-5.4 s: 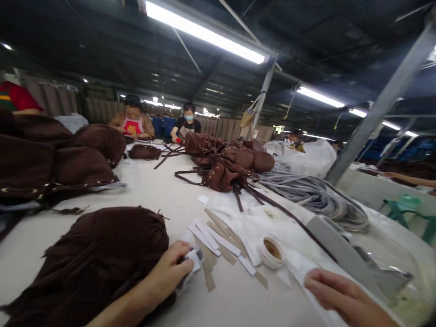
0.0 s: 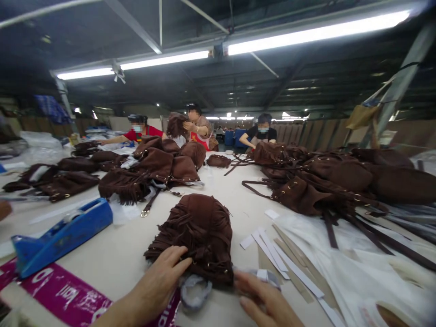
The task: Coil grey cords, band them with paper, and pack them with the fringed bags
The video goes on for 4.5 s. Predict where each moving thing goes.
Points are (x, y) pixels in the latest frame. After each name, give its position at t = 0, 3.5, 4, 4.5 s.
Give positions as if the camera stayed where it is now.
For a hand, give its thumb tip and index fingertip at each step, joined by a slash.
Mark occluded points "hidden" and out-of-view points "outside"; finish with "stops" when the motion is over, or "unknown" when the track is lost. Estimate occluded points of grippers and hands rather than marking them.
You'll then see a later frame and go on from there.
brown fringed bag: (196, 236) (195, 194) stops
grey plastic-wrapped cord: hidden (228, 316) (223, 286) (215, 278)
left hand: (168, 279)/(193, 259) (207, 282)/(204, 292) (202, 273)/(209, 271) (204, 269)/(217, 265)

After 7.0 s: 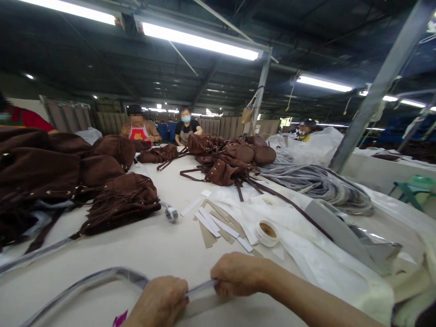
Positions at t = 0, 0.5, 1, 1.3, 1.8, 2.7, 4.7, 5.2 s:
grey plastic-wrapped cord: (198, 291) (196, 279) (209, 293) (207, 291) (211, 289) (216, 286) hidden hidden
right hand: (224, 294)/(228, 298) (235, 259)/(231, 284) (219, 261)/(214, 253) (212, 264)/(209, 274) (208, 283)/(214, 292) (221, 277)/(218, 284) unknown

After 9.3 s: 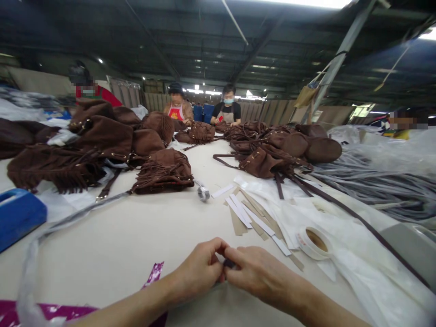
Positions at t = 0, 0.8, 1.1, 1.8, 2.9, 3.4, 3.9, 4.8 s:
grey plastic-wrapped cord: (227, 263) (231, 260) (231, 259) (234, 253) hidden hidden (222, 236) (226, 247)
left hand: (217, 271)/(232, 261) (222, 277)/(230, 276) (220, 265)/(225, 266) (223, 260)/(229, 260) unknown
right hand: (229, 273)/(229, 276) (234, 264)/(235, 276) (232, 249)/(230, 259) (236, 259)/(229, 256) unknown

